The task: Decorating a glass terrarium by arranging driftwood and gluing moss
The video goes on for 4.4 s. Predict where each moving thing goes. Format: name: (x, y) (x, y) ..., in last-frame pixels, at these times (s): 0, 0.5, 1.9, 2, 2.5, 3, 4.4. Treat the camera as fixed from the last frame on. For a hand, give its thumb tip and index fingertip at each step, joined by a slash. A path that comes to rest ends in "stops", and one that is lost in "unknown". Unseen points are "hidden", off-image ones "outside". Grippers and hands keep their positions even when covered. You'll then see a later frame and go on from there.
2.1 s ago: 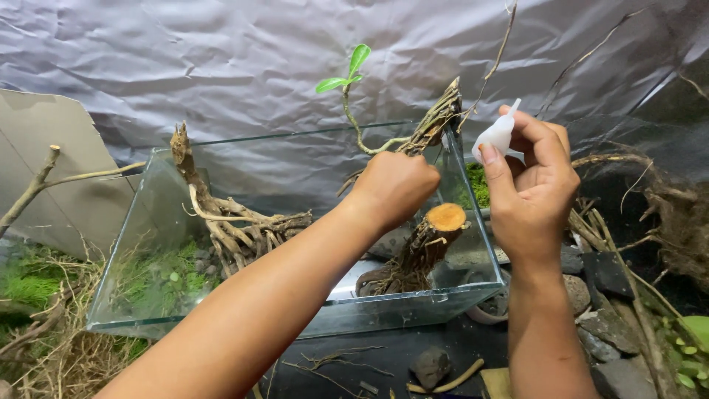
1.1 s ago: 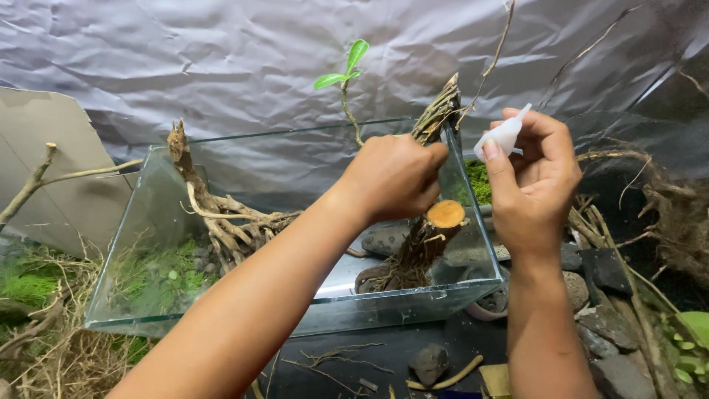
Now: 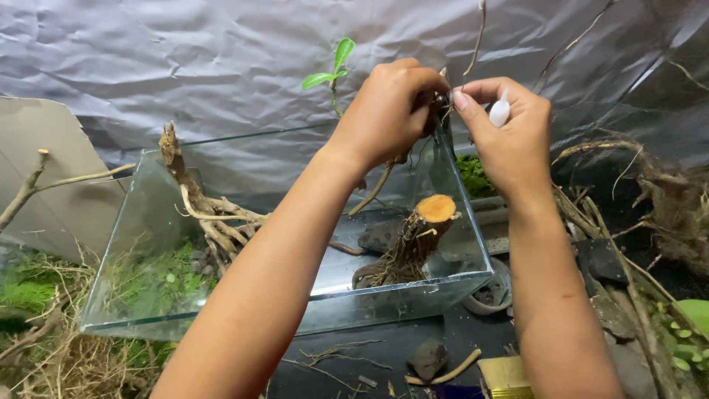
small white glue bottle: (500, 112) (508, 109) (494, 132) (489, 136) (480, 143) (487, 149) (517, 249)
thin brown twig: (477, 44) (427, 44) (410, 42) (410, 43) (457, 68) (460, 62) (454, 96)
left hand: (423, 104)/(450, 97) (462, 88)/(466, 86) (434, 68)/(440, 74) (435, 68)/(440, 72) (433, 88)/(440, 89) (422, 109)/(441, 109) (449, 147)/(438, 150)
right hand: (457, 95)/(458, 94) (467, 88)/(463, 87) (447, 120)/(457, 116) (444, 124)/(452, 119) (449, 139)/(438, 130) (439, 142)/(444, 136) (507, 266)/(510, 235)

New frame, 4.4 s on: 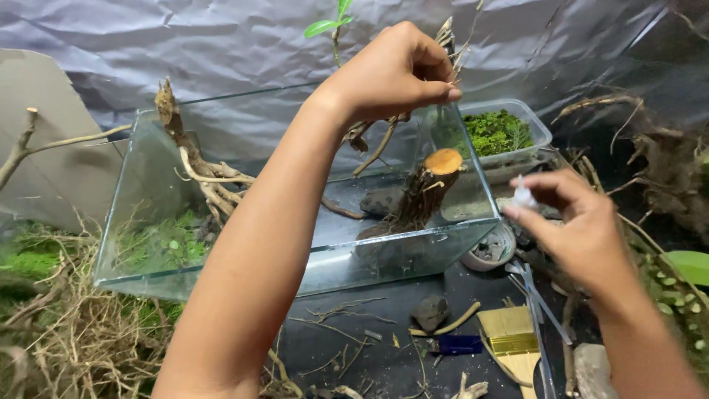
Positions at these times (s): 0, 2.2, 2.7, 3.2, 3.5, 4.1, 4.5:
small white glue bottle: (523, 197) (457, 286) stops
black and green pliers: hidden outside outside (616, 181) (498, 135) (448, 115) (451, 112)
right hand: (512, 215)/(516, 187) outside outside (627, 203)/(608, 176) (556, 134)/(547, 113) (477, 102)/(497, 95) (491, 101)/(504, 106)

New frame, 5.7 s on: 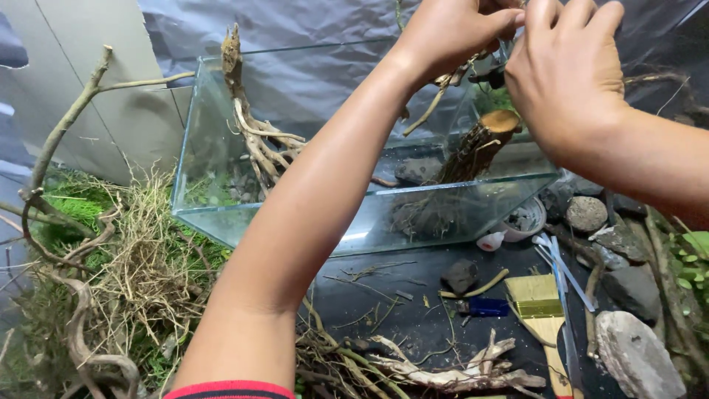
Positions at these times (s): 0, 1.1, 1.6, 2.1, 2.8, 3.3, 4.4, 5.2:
black and green pliers: (496, 75) (512, 56) (604, 267) (435, 333) (430, 332) (497, 328) (576, 101) (577, 98)
thin brown twig: hidden hidden hidden hidden (551, 1) (551, 1) outside outside
right hand: (530, 49)/(543, 30) (594, 39)/(599, 37) (582, 288)/(569, 249) (439, 356)/(438, 319) (437, 351)/(434, 315) (509, 353)/(492, 313) (568, 123)/(575, 104) (570, 122)/(575, 110)

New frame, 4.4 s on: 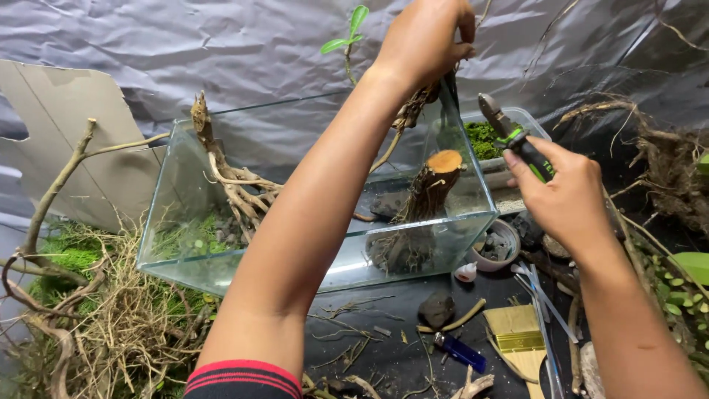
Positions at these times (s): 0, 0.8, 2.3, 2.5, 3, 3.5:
black and green pliers: (513, 139) (515, 135) (497, 42) (495, 42) (496, 39) (499, 36)
thin brown twig: (484, 14) (479, 18) hidden hidden (467, 26) (467, 26)
left hand: (470, 54)/(466, 41) (466, 51)/(459, 37) (459, 42)/(458, 34) (464, 45)/(459, 35) (448, 29)/(450, 27) (441, 45)/(433, 39)
right hand: (506, 160)/(515, 140) (509, 158)/(518, 145) (461, 65)/(481, 52) stops

